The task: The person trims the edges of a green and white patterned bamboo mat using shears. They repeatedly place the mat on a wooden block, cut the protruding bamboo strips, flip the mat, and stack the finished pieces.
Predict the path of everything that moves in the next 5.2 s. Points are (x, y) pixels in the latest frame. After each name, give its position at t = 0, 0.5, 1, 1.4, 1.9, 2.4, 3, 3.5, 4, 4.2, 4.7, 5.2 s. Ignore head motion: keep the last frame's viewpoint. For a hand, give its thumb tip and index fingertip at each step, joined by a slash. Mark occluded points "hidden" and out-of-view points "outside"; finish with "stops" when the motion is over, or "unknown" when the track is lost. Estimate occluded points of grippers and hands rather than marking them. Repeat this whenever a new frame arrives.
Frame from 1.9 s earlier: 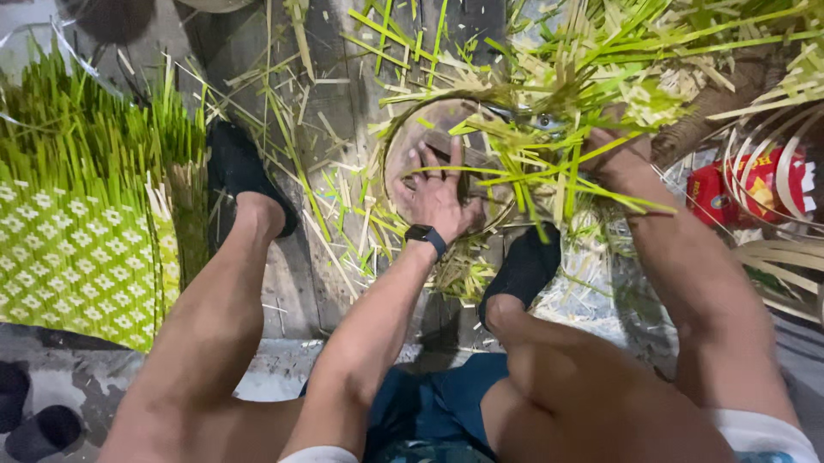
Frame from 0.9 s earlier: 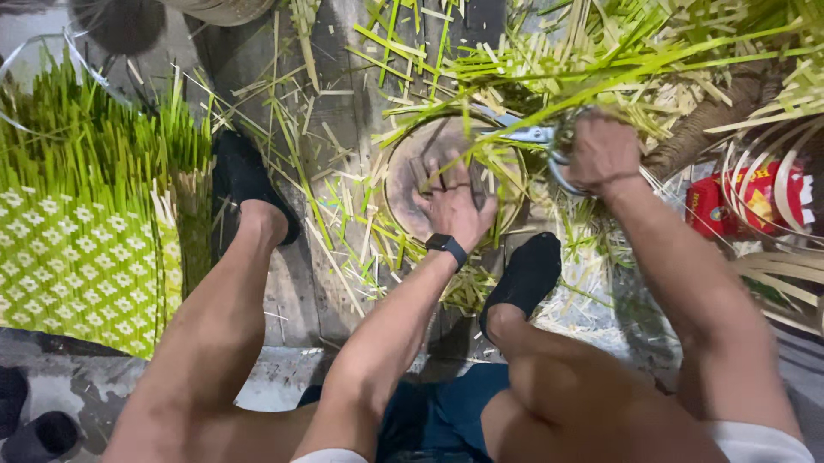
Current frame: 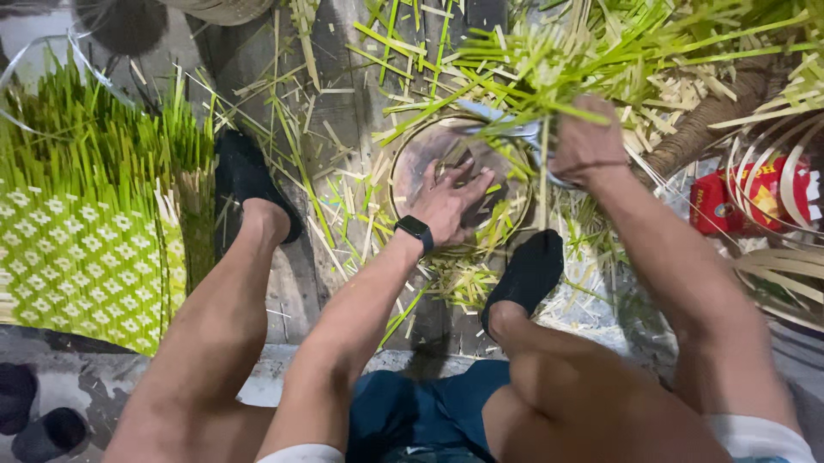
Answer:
large metal shears: (530, 132) (515, 132) (654, 142) (691, 131) (608, 137) (564, 136) stops
round wooden block: (461, 180) (449, 179) (450, 178) (461, 184) (461, 184) (461, 184) (461, 184) (448, 167) (442, 176) (471, 169) (546, 196) (492, 208)
round woven bamboo tray: (461, 180) (449, 179) (452, 180) (456, 184) (456, 184) (466, 192) (467, 190) (449, 173) (443, 181) (444, 158) (384, 155) (416, 159)
bunch of bamboo trimmings: (560, 71) (552, 65) (609, 80) (609, 69) hidden hidden hidden hidden hidden hidden hidden hidden
left hand: (462, 233)/(487, 170) (501, 196)/(442, 150) (493, 211)/(453, 153) (442, 207)/(441, 197) (508, 68)/(496, 19) (507, 139)/(496, 129) (403, 172)/(398, 178) (413, 223)/(409, 234) (409, 221)/(405, 224) (434, 222)/(412, 203) (314, 146)/(320, 151) (328, 123)/(342, 134)
right hand: (559, 145)/(575, 113) (535, 150)/(563, 125) (661, 172)/(671, 169) (681, 142)/(684, 142) (604, 158)/(620, 147) (519, 199)/(526, 202) (518, 229)/(523, 231) (503, 218)/(512, 215) (487, 223)/(527, 180) (462, 225)/(521, 139) (580, 226)/(564, 158) (532, 195)/(516, 184)

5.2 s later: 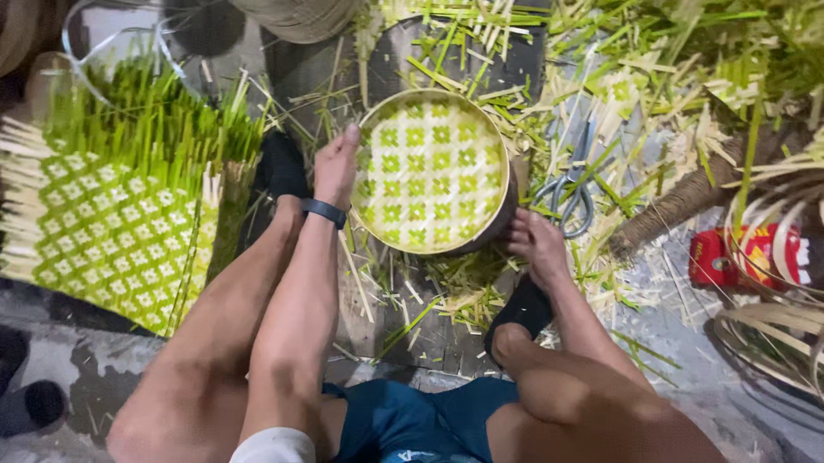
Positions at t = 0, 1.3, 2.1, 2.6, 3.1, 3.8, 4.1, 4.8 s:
round wooden block: (496, 219) (435, 164) stops
round woven bamboo tray: (429, 171) (463, 191) (471, 173) (441, 95) outside outside outside hidden
left hand: (355, 129)/(364, 142) (450, 276)/(463, 251) (461, 272)/(464, 242) (399, 207)/(416, 169) outside outside outside (210, 233)/(143, 214)
right hand: (532, 214)/(517, 205) (555, 176)/(554, 179) (560, 173)/(564, 174) (565, 198)/(585, 177) (507, 229)/(506, 221) stops

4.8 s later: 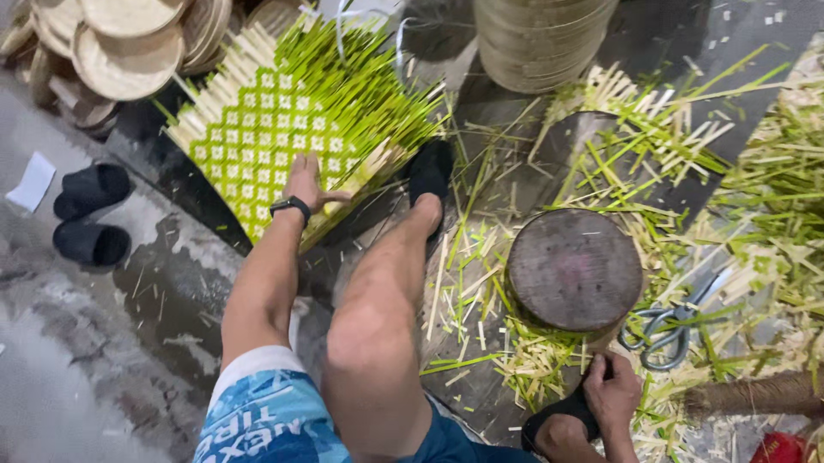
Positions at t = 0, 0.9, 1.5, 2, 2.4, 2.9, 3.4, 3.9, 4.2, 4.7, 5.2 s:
green and white woven mat: (277, 139) (289, 128) (301, 130) (244, 84) (611, 275) (590, 269) (598, 272) (608, 267) (613, 264) (600, 268) (600, 268)
left hand: (349, 201)/(310, 154) (273, 194)/(247, 209) (277, 203)/(271, 208) (135, 180)/(114, 82) (492, 270)/(504, 236) (513, 249)/(507, 240) (538, 281)/(552, 226) (551, 326)/(607, 302) (562, 329)/(607, 295) outside (792, 328)/(780, 391)
right hand: (599, 357)/(602, 355) (603, 358)/(607, 354) (602, 354)/(607, 349) (613, 360)/(616, 356) (698, 352)/(695, 344) (647, 326)/(650, 313) (656, 323)/(665, 314) outside outside outside outside

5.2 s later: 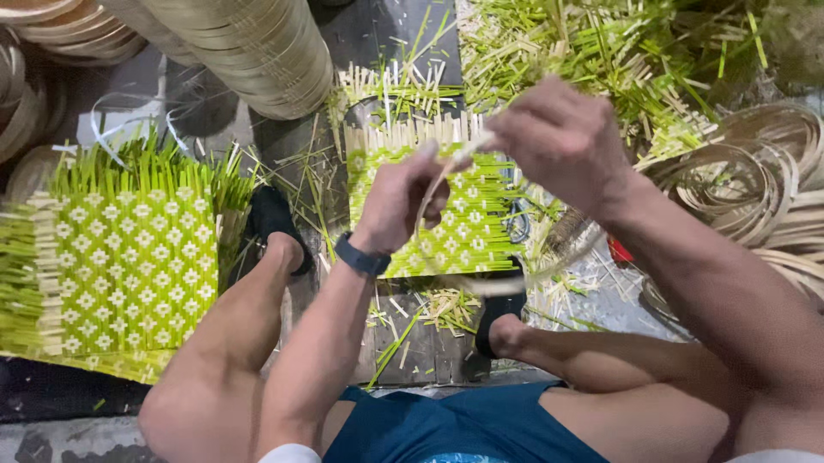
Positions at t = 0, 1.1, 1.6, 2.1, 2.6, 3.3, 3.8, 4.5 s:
green and white woven mat: (435, 206) (435, 206) (435, 206) (435, 206) (435, 206) (435, 206) (435, 206) (423, 190)
thin bamboo hoop: (509, 216) (435, 137) (440, 212) (410, 196) (409, 203) (411, 205) (410, 209) (424, 202)
left hand: (425, 136)/(461, 174) (322, 132)/(355, 148) (381, 141)/(363, 170) (348, 185)/(346, 185) (355, 206)/(349, 202) (355, 209)/(348, 206) (354, 211)/(349, 207) (411, 157)/(408, 151)
right hand: (478, 148)/(485, 124) (545, 113)/(520, 138) (502, 140)/(525, 166) (470, 189)/(474, 183) (460, 201)/(465, 196) (463, 201)/(467, 196) (462, 203)/(467, 200) (410, 255)/(395, 212)

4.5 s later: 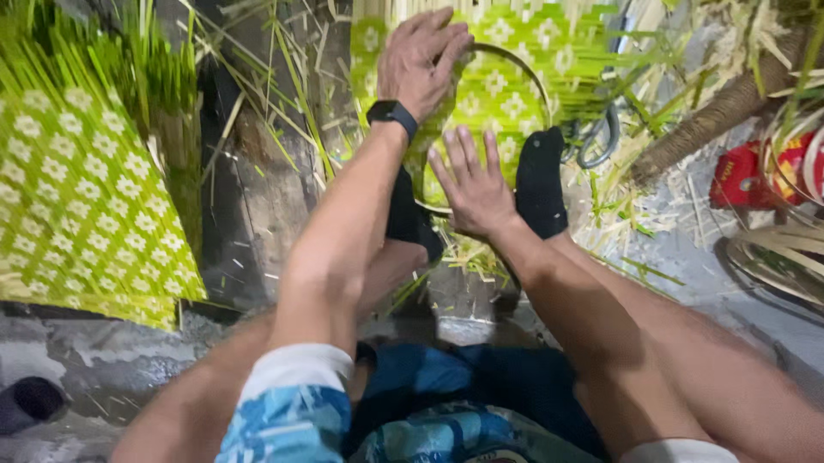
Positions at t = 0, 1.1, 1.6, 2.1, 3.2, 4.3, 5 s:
round wooden block: hidden hidden hidden hidden hidden (470, 216) (493, 128)
green and white woven mat: (476, 103) (468, 105) (463, 108) (463, 123) (455, 142) (450, 140) (517, 167)
thin bamboo hoop: (476, 129) (469, 113) (470, 113) (465, 130) (454, 143) (451, 149) (493, 128)
left hand: (463, 44)/(459, 27) (464, 21)/(453, 33) (472, 15)/(448, 44) (456, 31)/(433, 10) (385, 79)/(394, 111) (376, 118)/(387, 126) (443, 104)/(405, 79)
right hand: (447, 201)/(429, 146) (486, 32)/(484, 17) (513, 49)/(526, 58) (482, 18)/(478, 28) (406, 57)/(426, 58) (530, 147)/(529, 158) (616, 122)/(606, 120)

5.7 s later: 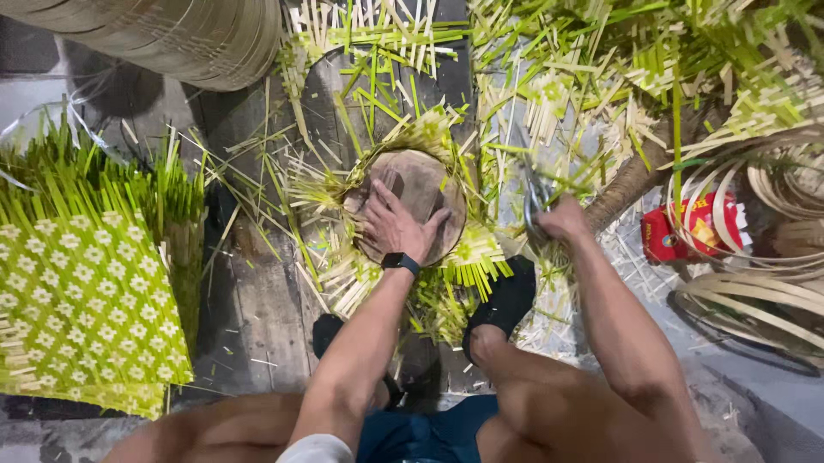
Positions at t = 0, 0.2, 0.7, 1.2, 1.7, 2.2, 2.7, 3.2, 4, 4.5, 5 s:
large metal shears: (534, 193) (553, 228) (508, 224) (500, 203) (511, 205) (505, 196) (514, 187) (518, 194) (517, 182) (517, 178) (517, 185)
round wooden block: (409, 206) (411, 206) (422, 210) (425, 213) (424, 218) (422, 220) (427, 211) (426, 216) (424, 220) (429, 223) (434, 226)
green and white woven mat: (412, 216) (413, 216) (423, 219) (423, 221) (421, 223) (421, 221) (425, 210) (424, 215) (424, 217) (428, 220) (433, 223)
thin bamboo hoop: (409, 206) (411, 206) (422, 210) (425, 213) (424, 218) (422, 220) (427, 211) (426, 216) (424, 220) (429, 223) (434, 226)
left hand: (447, 210)/(374, 178) (448, 224)/(384, 172) (455, 223)/(407, 174) (451, 237)/(424, 174) (438, 249)/(433, 181) (423, 243)/(445, 189) (450, 252)/(444, 188) (460, 213)/(407, 189) (461, 241)/(431, 190) (451, 258)/(451, 199) (460, 240)/(411, 187)
right hand: (530, 221)/(547, 211) (537, 247)/(562, 243) (505, 240)/(521, 225) (505, 215)/(520, 213) (517, 235)/(525, 222) (511, 214)/(535, 207) (529, 201)/(546, 197) (531, 199)/(549, 195) (521, 188)/(531, 183) (527, 170)/(537, 171) (529, 175)/(537, 178)

